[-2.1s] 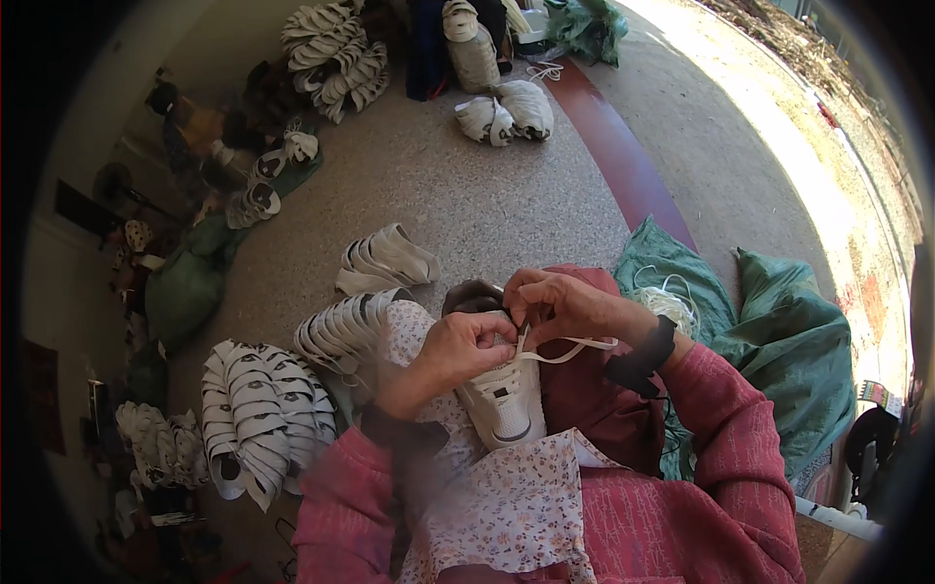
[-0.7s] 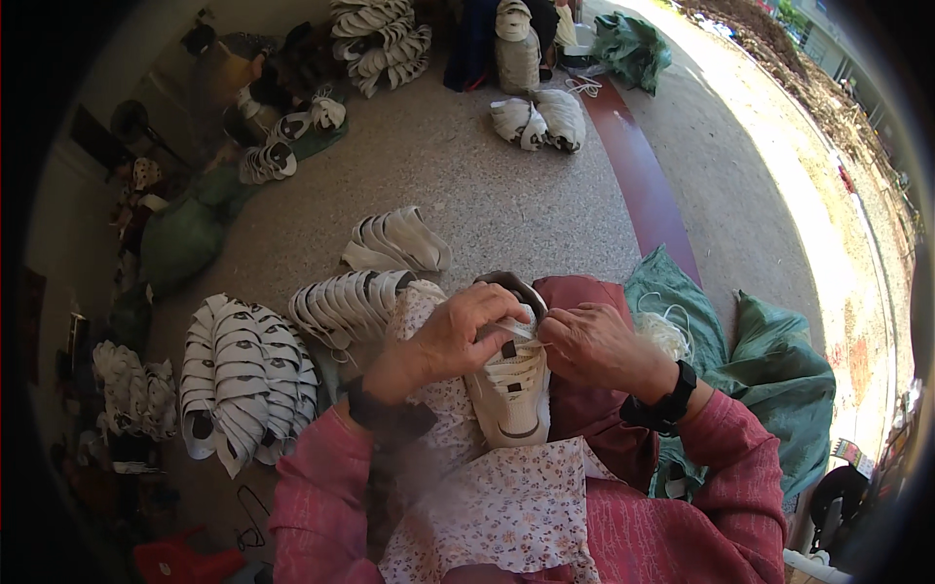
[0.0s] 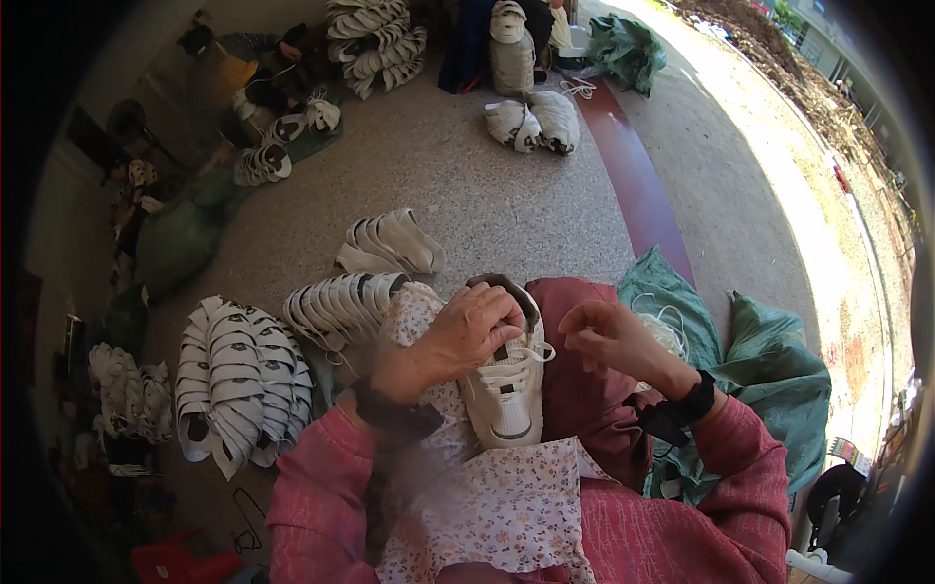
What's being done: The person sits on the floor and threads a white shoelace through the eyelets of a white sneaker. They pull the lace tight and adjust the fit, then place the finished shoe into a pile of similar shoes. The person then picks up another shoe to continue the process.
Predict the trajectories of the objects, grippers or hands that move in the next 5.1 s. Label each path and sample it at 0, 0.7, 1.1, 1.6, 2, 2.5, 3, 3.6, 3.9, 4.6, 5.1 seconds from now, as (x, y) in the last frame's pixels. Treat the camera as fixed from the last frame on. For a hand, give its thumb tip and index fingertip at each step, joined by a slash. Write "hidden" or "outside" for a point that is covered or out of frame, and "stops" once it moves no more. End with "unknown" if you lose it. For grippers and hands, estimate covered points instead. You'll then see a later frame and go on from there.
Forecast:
white shoelace: (529, 352) (530, 345) (532, 346) (507, 339) (488, 328) (480, 353) (482, 350) (493, 354) (481, 355) (478, 360) (471, 364)
left hand: (518, 333)/(512, 323) (525, 325)/(503, 327) (523, 337)/(493, 337) (428, 267)/(424, 291) (387, 276)/(399, 298) (451, 383)/(454, 355) (339, 341)/(359, 348) (275, 387)/(282, 372) (250, 397)/(255, 380) (248, 398)/(257, 385) (445, 354)/(445, 353)
right hand: (562, 343)/(565, 340) (565, 331)/(561, 333) (568, 334)/(556, 338) (557, 332)/(548, 350) (536, 326)/(532, 312) (507, 332)/(517, 326) (560, 348)/(557, 342) (683, 308)/(677, 313) (585, 319)/(584, 312) (523, 374)/(520, 367) (488, 354)/(492, 352)

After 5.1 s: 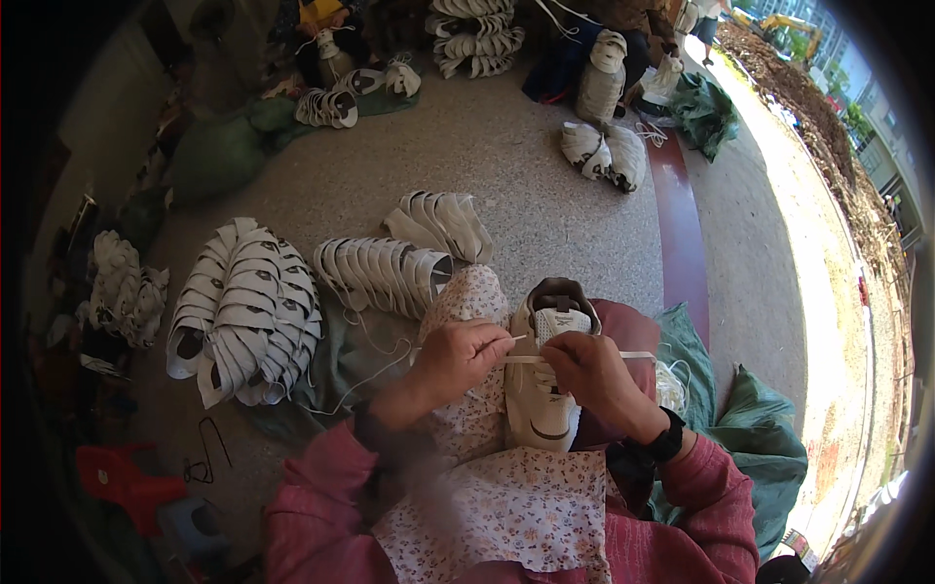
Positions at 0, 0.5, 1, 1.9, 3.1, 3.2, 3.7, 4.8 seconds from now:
white shoelace: (526, 359) (529, 354) (590, 349) (534, 347) (557, 348) (558, 348) (593, 323) (585, 345)
left hand: (507, 342)/(504, 342) (520, 349)/(511, 359) (522, 354)/(529, 333) (519, 359)/(520, 351) (512, 357)/(510, 361) (540, 371)/(522, 365) (530, 394)/(540, 365) (544, 342)/(550, 328)
right hand: (547, 354)/(546, 354) (536, 361)/(540, 358) (531, 364)/(536, 360) (569, 330)/(568, 323) (611, 299)/(605, 308) (623, 282)/(610, 294) (763, 214)/(762, 217) (732, 271)/(724, 263)

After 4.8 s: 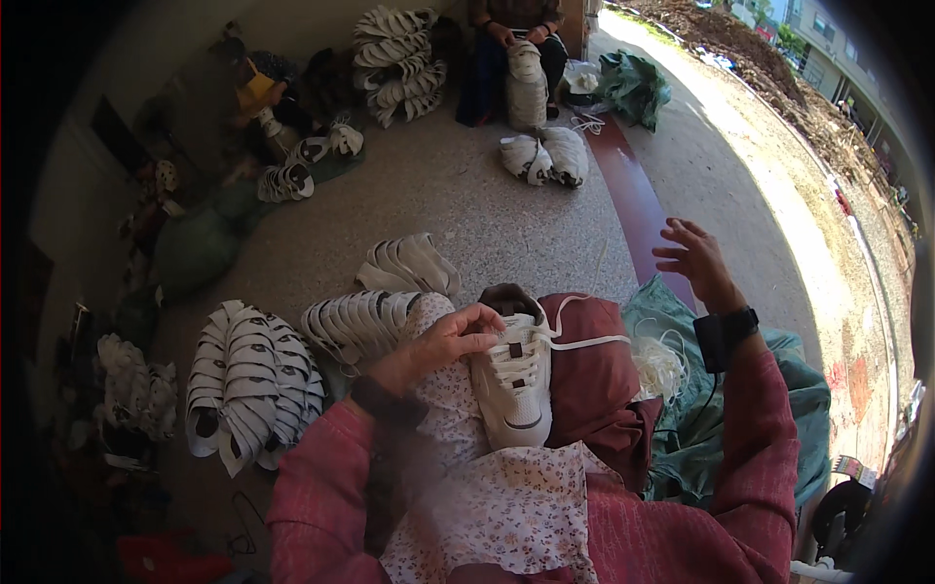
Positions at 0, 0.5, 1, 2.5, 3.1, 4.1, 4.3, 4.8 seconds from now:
white shoelace: (538, 339) (534, 341) (548, 304) (501, 269) (521, 336) (536, 347) (541, 354) (545, 365)
left hand: (497, 345)/(503, 331) (535, 342)/(525, 324) (549, 314)/(549, 321) (483, 212)/(510, 228) (361, 344)/(383, 343) (528, 331)/(531, 325) (531, 336)/(533, 328) (535, 338)/(534, 332)
right hand: (672, 228)/(666, 224) (560, 359)/(563, 353) (565, 295)/(533, 320) (513, 357)/(493, 353) (673, 248)/(658, 252) (560, 340)/(556, 347) (562, 344)/(555, 351) (553, 335)/(555, 343)

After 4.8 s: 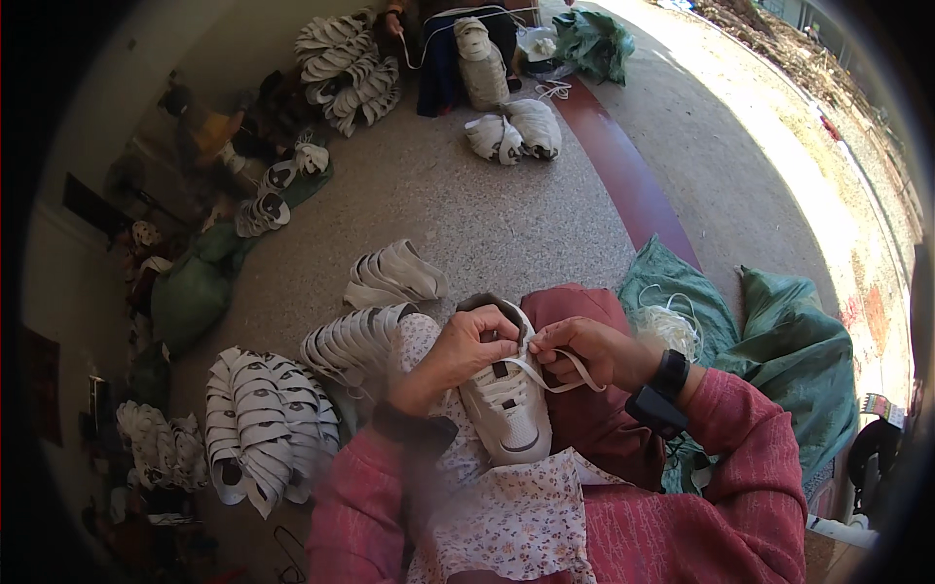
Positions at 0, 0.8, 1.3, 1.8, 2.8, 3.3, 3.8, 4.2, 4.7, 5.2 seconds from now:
white shoelace: (535, 374) (494, 346) (490, 355) (470, 354) (480, 376) (497, 370) (497, 373) (497, 376) (507, 348) (498, 362)
left hand: (518, 348)/(517, 341) (345, 337)/(342, 338) (448, 444)/(455, 429) (375, 373)/(396, 357) (427, 377)/(444, 388) (466, 363)/(472, 376) (466, 361)/(469, 377) (480, 406)/(461, 401) (463, 373)/(449, 384) (470, 377)/(458, 386)
right hand: (537, 342)/(540, 350) (558, 325)/(540, 338) (556, 349)/(541, 325) (536, 324)/(529, 315) (477, 354)/(477, 348) (484, 359)/(471, 351) (482, 357)/(476, 351) (496, 351)/(491, 348) (604, 252)/(606, 254) (556, 445)/(523, 426)

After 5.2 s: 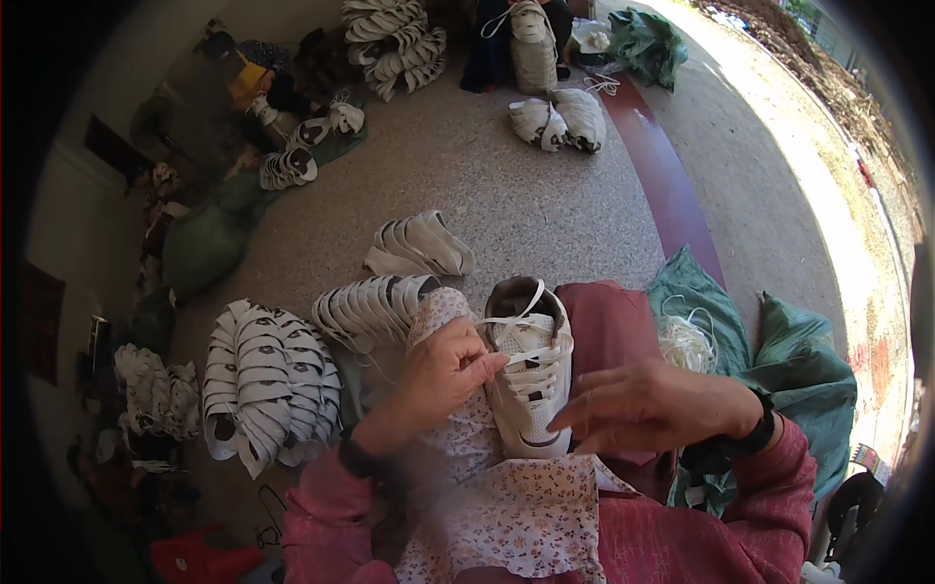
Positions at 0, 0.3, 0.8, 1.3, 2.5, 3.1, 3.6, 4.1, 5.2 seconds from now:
white sneaker upper: (529, 371) (529, 368) (536, 369) (529, 368) (531, 374) (452, 359) (532, 373) (511, 374) (514, 372)
white shoelace: (529, 350) (523, 350) (529, 351) (531, 353) (538, 335) (414, 330) (522, 363) (481, 370) (504, 366)
stack of white sneaker uppers: hidden hidden hidden hidden hidden (543, 388) (543, 388) (543, 388) (572, 375)
left hand: (501, 362)/(485, 369) (499, 373)/(482, 366) (497, 380)/(490, 369) (492, 367)/(489, 364) (537, 326)/(526, 307) (409, 328)/(407, 312) (527, 359)/(533, 343) (484, 374)/(497, 336) (491, 371)/(515, 356)
right hand: (591, 448)/(559, 423) outside outside (586, 361)/(565, 345) (600, 329)/(595, 321) (621, 334)/(613, 330) (618, 335)/(613, 331) (627, 339)/(623, 334) (564, 350)/(550, 336)

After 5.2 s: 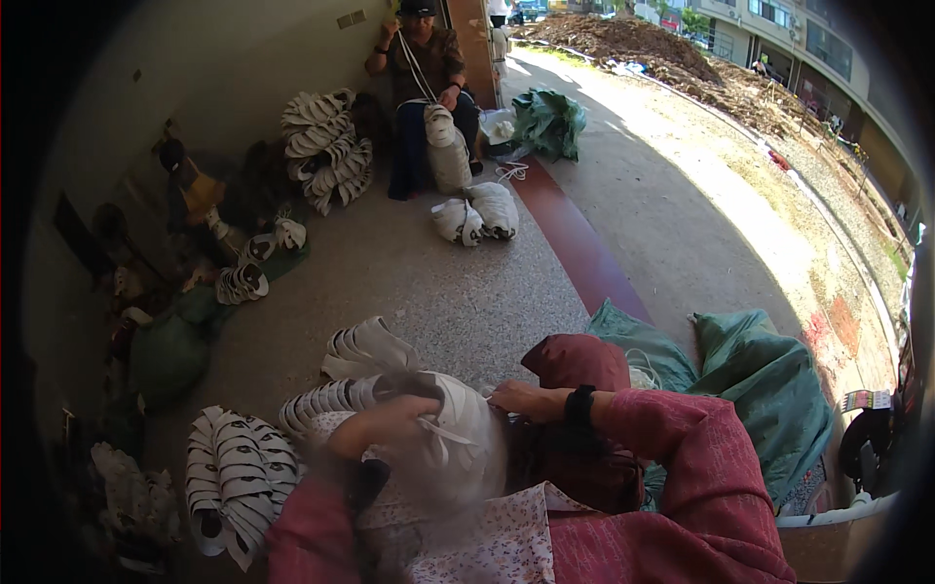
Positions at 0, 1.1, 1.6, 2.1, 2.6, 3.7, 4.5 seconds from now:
white sneaker upper: (450, 435) (365, 448) (339, 489) (342, 492) (322, 477) (368, 338) (397, 293)
white shoelace: (443, 434) (354, 497) (361, 569) (356, 574) (311, 565) (351, 423) (378, 302)
stack of white sneaker uppers: (504, 431) (488, 429) (526, 478) (536, 487) (513, 442) (416, 403) (419, 309)
left hand: (430, 436)/(448, 422) (366, 463)/(349, 405) (316, 485)/(306, 430) (316, 488)/(293, 428) (305, 488)/(268, 420) (357, 365)/(348, 313) (391, 393)/(384, 379)
right hand: (492, 413)/(480, 405) (452, 395)/(429, 397) (506, 439)/(459, 439) (511, 454)/(456, 444) (505, 377)/(464, 375) (428, 373)/(406, 304) (410, 281)/(411, 284)

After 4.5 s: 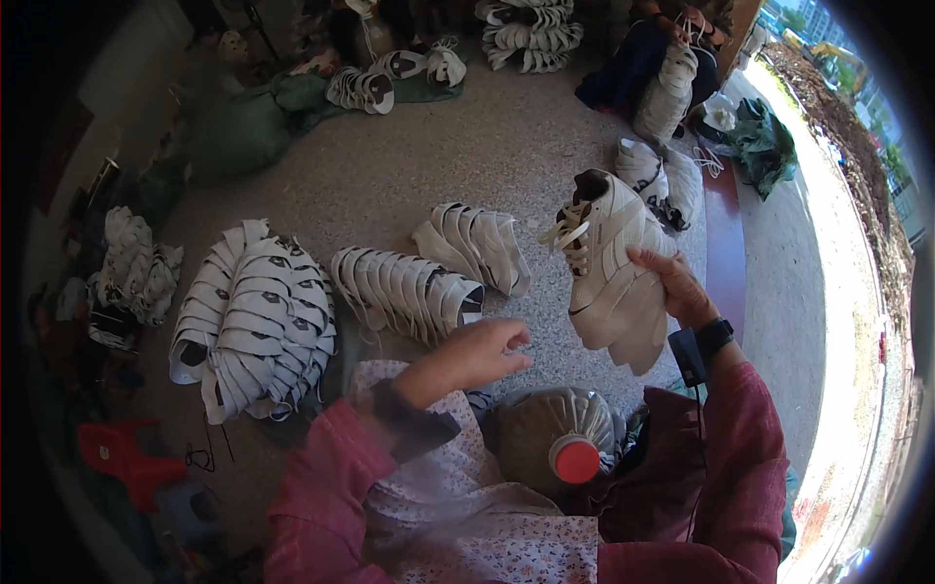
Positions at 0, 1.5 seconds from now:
white sneaker upper: (603, 245) (533, 279)
stack of white sneaker uppers: (631, 299) (510, 267)
left hand: (522, 363)/(519, 334) (503, 382)/(505, 360)
right hand: (635, 251)/(622, 244) (548, 278)/(554, 276)

